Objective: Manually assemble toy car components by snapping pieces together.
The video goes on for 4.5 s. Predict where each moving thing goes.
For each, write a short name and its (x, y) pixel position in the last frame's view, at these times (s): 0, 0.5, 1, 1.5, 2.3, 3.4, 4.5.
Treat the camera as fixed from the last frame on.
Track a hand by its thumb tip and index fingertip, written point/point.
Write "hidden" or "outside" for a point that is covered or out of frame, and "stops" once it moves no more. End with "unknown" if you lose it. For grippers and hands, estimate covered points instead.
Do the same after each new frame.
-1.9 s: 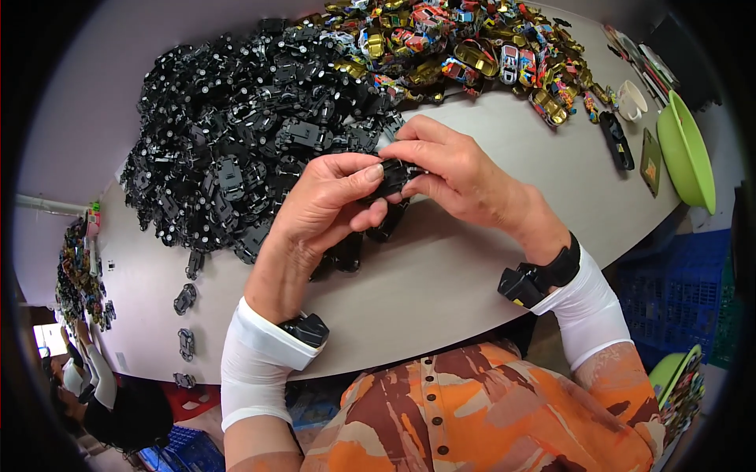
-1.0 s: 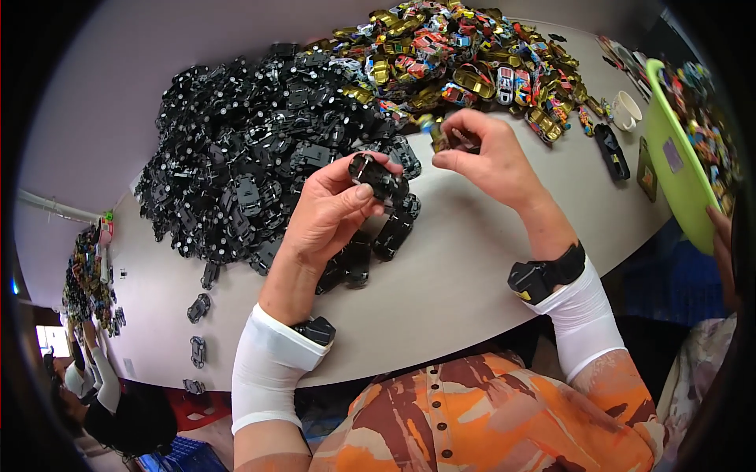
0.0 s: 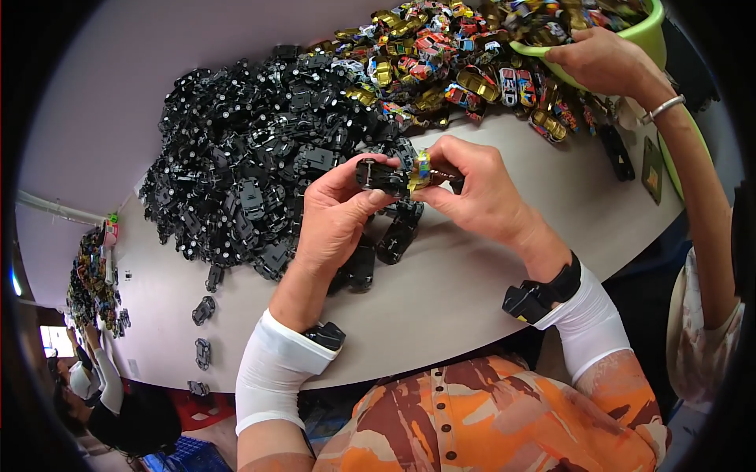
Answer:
black toy car chassis: (383, 177) (392, 187) (400, 190) (381, 203) (391, 205) (361, 208) (352, 199)
yellow and blue toy car shell: (423, 171) (403, 188) (406, 188) (385, 201) (393, 203) (363, 202) (357, 195)
left hand: (389, 192)/(387, 155) (401, 210)/(396, 173) (407, 208)/(401, 176) (385, 220)/(384, 188) (398, 221)/(391, 182) (364, 205)/(366, 191) (350, 192)/(354, 185)
right hand: (421, 194)/(432, 171) (415, 201)/(416, 174) (418, 210)/(410, 166) (398, 219)/(389, 184) (406, 213)/(401, 187) (406, 210)/(387, 202) (401, 203)/(385, 200)

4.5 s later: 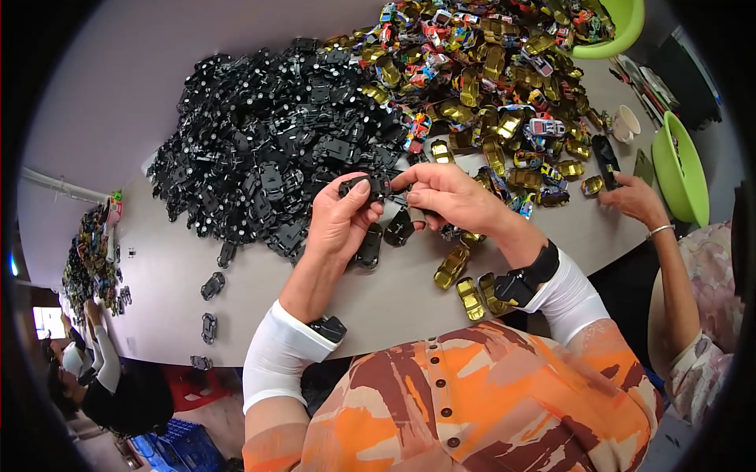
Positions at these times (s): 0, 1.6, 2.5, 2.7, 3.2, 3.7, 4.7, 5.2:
black toy car chassis: (364, 188) (387, 217) (402, 208) (415, 249) (398, 236) (396, 225) (409, 225) (409, 225)
yellow and blue toy car shell: (369, 184) (389, 212) (402, 204) (413, 244) (398, 233) (395, 221) (409, 222) (409, 222)
black toy car chassis: (209, 327) (209, 327) (209, 327) (209, 327) (209, 327) (205, 321) (285, 262) (456, 319)
small metal pry tool: (413, 211) (421, 231) hidden hidden hidden hidden hidden hidden
left hand: (363, 181)/(366, 175) (397, 227)/(398, 215) (400, 220)/(403, 214) (378, 203)/(374, 192) (339, 289)/(328, 282) (216, 307)/(205, 300) (273, 262)/(290, 233) (442, 331)/(466, 311)
right hand: (408, 194)/(393, 190) (409, 217)/(412, 217) (415, 218)/(402, 195) (434, 247)/(419, 228) (411, 237)/(392, 227) (416, 204)/(399, 196) (436, 185)/(424, 178) (501, 294)/(507, 269)

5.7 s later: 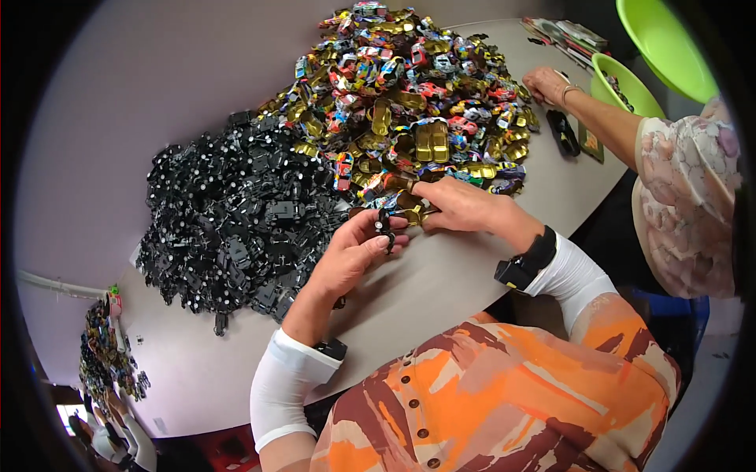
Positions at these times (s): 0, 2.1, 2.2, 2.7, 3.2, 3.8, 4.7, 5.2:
black toy car chassis: (385, 230) (282, 256) (284, 258) (288, 256) (320, 260) (306, 258) (308, 261) (314, 258)
yellow patterned toy car shell: hidden (281, 250) (281, 253) (284, 245) (300, 262) (287, 257) (290, 259) (299, 258)
left hand: (389, 241)/(395, 220) (294, 262)/(297, 234) (299, 261)/(299, 235) (316, 261)/(309, 236) (362, 257)/(353, 231) (342, 267)/(337, 244) (315, 262)/(324, 252) (334, 259)/(337, 248)
right hand: (430, 223)/(425, 203) (343, 248)/(332, 231) (342, 250)/(333, 232) (344, 250)/(336, 232) (369, 246)/(344, 223) (347, 259)/(321, 243) (351, 254)/(338, 247) (346, 257)/(337, 240)

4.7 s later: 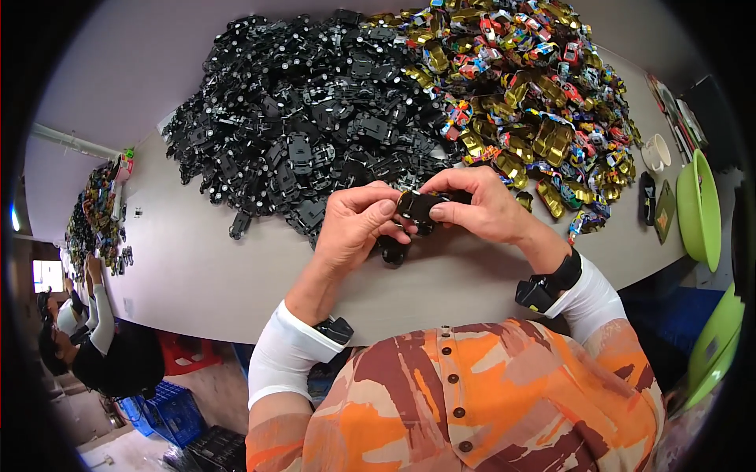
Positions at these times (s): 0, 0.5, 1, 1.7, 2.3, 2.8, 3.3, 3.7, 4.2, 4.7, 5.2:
black toy car chassis: (419, 208) (417, 203) (390, 205) (390, 201) (413, 200) (409, 199) (195, 330) stops
yellow patterned toy car shell: (419, 201) (415, 198) (398, 196) (394, 194) (413, 194) (409, 194) (195, 328) stops
small metal pry tool: hidden hidden (441, 228) (437, 219) hidden hidden (429, 256) hidden hidden hidden hidden
left hand: (394, 203)/(407, 196) (414, 208)/(420, 197) (387, 193)/(400, 185) (392, 193)/(397, 185) (387, 203)/(399, 191) (384, 195)/(392, 190) (387, 240)/(373, 230) (372, 224)/(369, 217) (365, 300)/(366, 288) (418, 228)/(417, 191) (410, 199)/(410, 193)
right hand: (436, 212)/(423, 198) (430, 213)/(428, 190) (432, 208)/(421, 204) (429, 203)/(423, 203) (430, 208)/(431, 206) (426, 214)/(434, 212) (430, 275)/(430, 260) (439, 232)/(433, 222) (440, 195)/(449, 201) (428, 206)/(435, 207) (482, 199)/(486, 192)

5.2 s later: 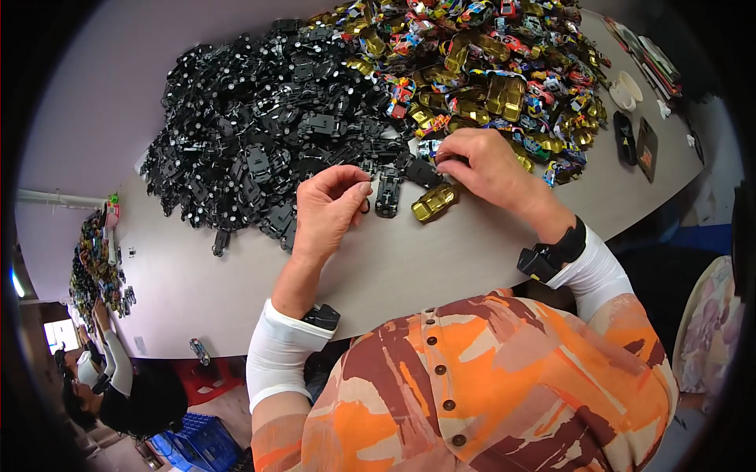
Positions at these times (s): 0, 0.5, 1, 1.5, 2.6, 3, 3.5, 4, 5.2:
black toy car chassis: (423, 173) (399, 178) (373, 183) (365, 196) (383, 201) (396, 206) (400, 222) (358, 182) (371, 189)
red and gold toy car shell: (435, 202) (435, 202) (435, 202) (439, 208) (379, 181) (385, 180) (398, 189) (391, 164) (395, 172)
left hand: (368, 185)/(368, 180) (367, 189)/(370, 183) (368, 188)/(369, 151) (351, 190)/(368, 170) (401, 226)/(399, 190) (403, 234)/(405, 197) (402, 247)/(412, 207) (349, 185)/(358, 158) (370, 198)/(372, 169)
right hand: (440, 170)/(443, 162) (423, 174)/(433, 160) (378, 167)/(386, 167) (461, 212)/(470, 202) (413, 180)/(405, 176) (410, 199)/(407, 180) (420, 210)/(405, 195) (407, 184)/(404, 165) (405, 196)/(406, 176)

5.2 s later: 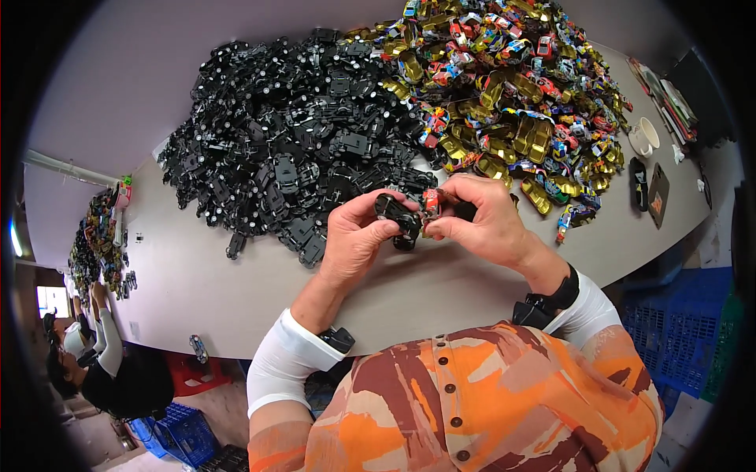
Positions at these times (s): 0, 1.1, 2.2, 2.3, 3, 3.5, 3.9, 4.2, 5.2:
black toy car chassis: (398, 215) (405, 222) (386, 207) (384, 207) (380, 205) (384, 211) (401, 229) (400, 227) hidden
red and gold toy car shell: (432, 206) (409, 218) (392, 199) (390, 197) (385, 196) (390, 205) (407, 218) (407, 216) hidden
small metal pry tool: hidden hidden hidden hidden (418, 226) (436, 212) (431, 230) (430, 228) hidden
left hand: (398, 224)/(401, 194) (420, 236)/(410, 187) (385, 205)/(392, 197) (380, 202)/(389, 195) (373, 198)/(385, 195) (392, 207)/(398, 203) (409, 231)/(416, 232) (409, 229)/(418, 227) (403, 245)/(404, 209)
right hand: (430, 225)/(433, 207) (423, 238)/(420, 212) (421, 208)/(416, 196) (426, 203)/(418, 194) (412, 210)/(404, 209) (427, 196)/(415, 196) (418, 211)/(412, 219) (417, 210)/(413, 219) (419, 271)/(406, 253)

